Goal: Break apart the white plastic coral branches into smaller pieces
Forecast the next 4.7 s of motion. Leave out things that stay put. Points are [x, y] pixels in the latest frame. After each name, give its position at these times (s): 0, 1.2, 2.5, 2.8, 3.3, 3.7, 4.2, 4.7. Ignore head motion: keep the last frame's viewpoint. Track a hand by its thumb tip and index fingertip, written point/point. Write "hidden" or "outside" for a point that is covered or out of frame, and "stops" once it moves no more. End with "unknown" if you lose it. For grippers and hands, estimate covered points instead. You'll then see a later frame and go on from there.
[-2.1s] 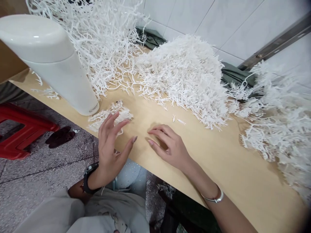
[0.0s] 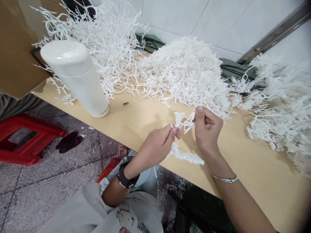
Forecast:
white plastic coral branch: [181, 139] [171, 145] [173, 138] [172, 138] [175, 140] [175, 143] [182, 141] [172, 137]
left hand: [177, 129]/[178, 139] [168, 135]/[167, 146] [169, 132]/[170, 137] [169, 131]/[170, 137] [166, 129]/[169, 139] [168, 133]/[170, 143] [173, 137]/[176, 141] [164, 130]/[169, 136]
right hand: [198, 107]/[198, 124] [180, 128]/[176, 127] [184, 120]/[180, 124] [183, 117]/[178, 120] [187, 116]/[187, 132] [186, 126]/[186, 136] [200, 114]/[202, 134] [204, 112]/[204, 115]

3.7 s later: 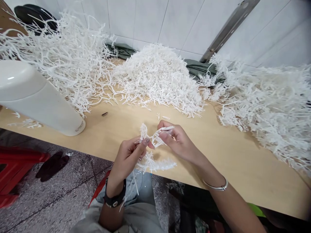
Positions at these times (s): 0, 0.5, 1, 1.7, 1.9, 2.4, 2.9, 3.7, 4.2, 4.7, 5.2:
white plastic coral branch: [151, 150] [158, 148] [150, 144] [146, 164] [142, 202] [139, 225] [137, 216] [130, 215] [138, 206] [145, 199] [140, 218]
left hand: [146, 140]/[152, 149] [152, 142]/[157, 146] [143, 137]/[149, 142] [142, 151]/[136, 168] [144, 208]/[130, 207] [157, 193]/[135, 196] [137, 171]/[123, 196] [143, 173]/[121, 188] unknown
right hand: [158, 131]/[163, 139] [170, 116]/[178, 134] [178, 112]/[179, 114] [158, 144]/[165, 165] [186, 177]/[178, 203] [210, 175]/[192, 202] [184, 141]/[192, 141] [161, 174]/[160, 199] [237, 191]/[209, 213] [168, 135]/[170, 133] [177, 180]/[162, 192]

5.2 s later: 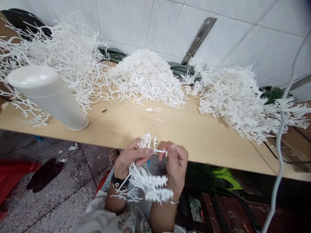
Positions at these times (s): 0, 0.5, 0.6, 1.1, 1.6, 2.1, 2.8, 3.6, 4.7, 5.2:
white plastic coral branch: [147, 173] [118, 184] [137, 168] [147, 151] [150, 147] [164, 170] [161, 159] hidden [147, 173] [123, 193]
left hand: [154, 148]/[140, 163] [129, 139]/[127, 157] [129, 133]/[125, 153] [139, 126]/[139, 144] [129, 125]/[141, 131] [141, 154]/[144, 140] [164, 150]/[162, 159] unknown
right hand: [169, 144]/[160, 157] [241, 150]/[217, 147] [211, 128]/[204, 127] [172, 136]/[154, 139] [173, 144]/[171, 154] [190, 149]/[180, 153] [162, 155]/[160, 161] [218, 157]/[208, 174] [171, 157]/[165, 163] [243, 180]/[227, 194]

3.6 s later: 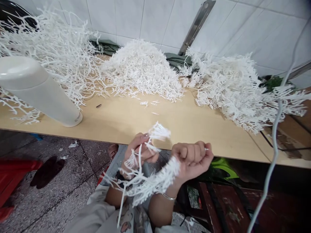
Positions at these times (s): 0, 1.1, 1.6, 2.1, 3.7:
white plastic coral branch: hidden [139, 164] [116, 184] [139, 157] hidden
right hand: [211, 147]/[201, 163] [163, 148]/[157, 154] [233, 167]/[216, 181] [160, 132]/[158, 121] [182, 123]/[177, 133]

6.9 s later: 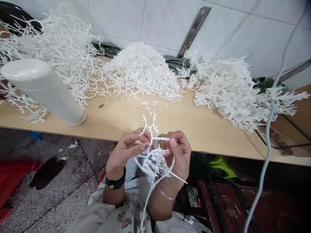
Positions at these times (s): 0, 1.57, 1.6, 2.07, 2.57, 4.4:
white plastic coral branch: [154, 159] [152, 142] [151, 141] [158, 159] [131, 147] [120, 131]
left hand: [148, 146]/[148, 152] [142, 133]/[146, 138] [140, 133]/[145, 139] [148, 140]/[154, 156] [116, 134]/[127, 143] [104, 133]/[128, 150]
right hand: [171, 139]/[167, 143] [155, 143]/[151, 147] [156, 143]/[152, 149] [189, 145]/[171, 163] [170, 127]/[165, 127] [192, 135]/[179, 152]

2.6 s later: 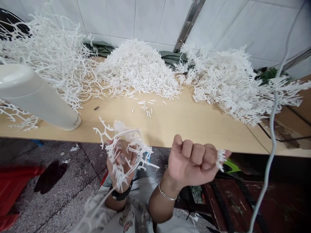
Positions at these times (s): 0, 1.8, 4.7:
white plastic coral branch: [125, 152] [113, 136] [125, 168]
left hand: [108, 140]/[121, 148] [97, 138]/[122, 155] [120, 173]/[113, 189]
right hand: [167, 129]/[161, 128] [189, 136]/[177, 154] [177, 129]/[167, 149]

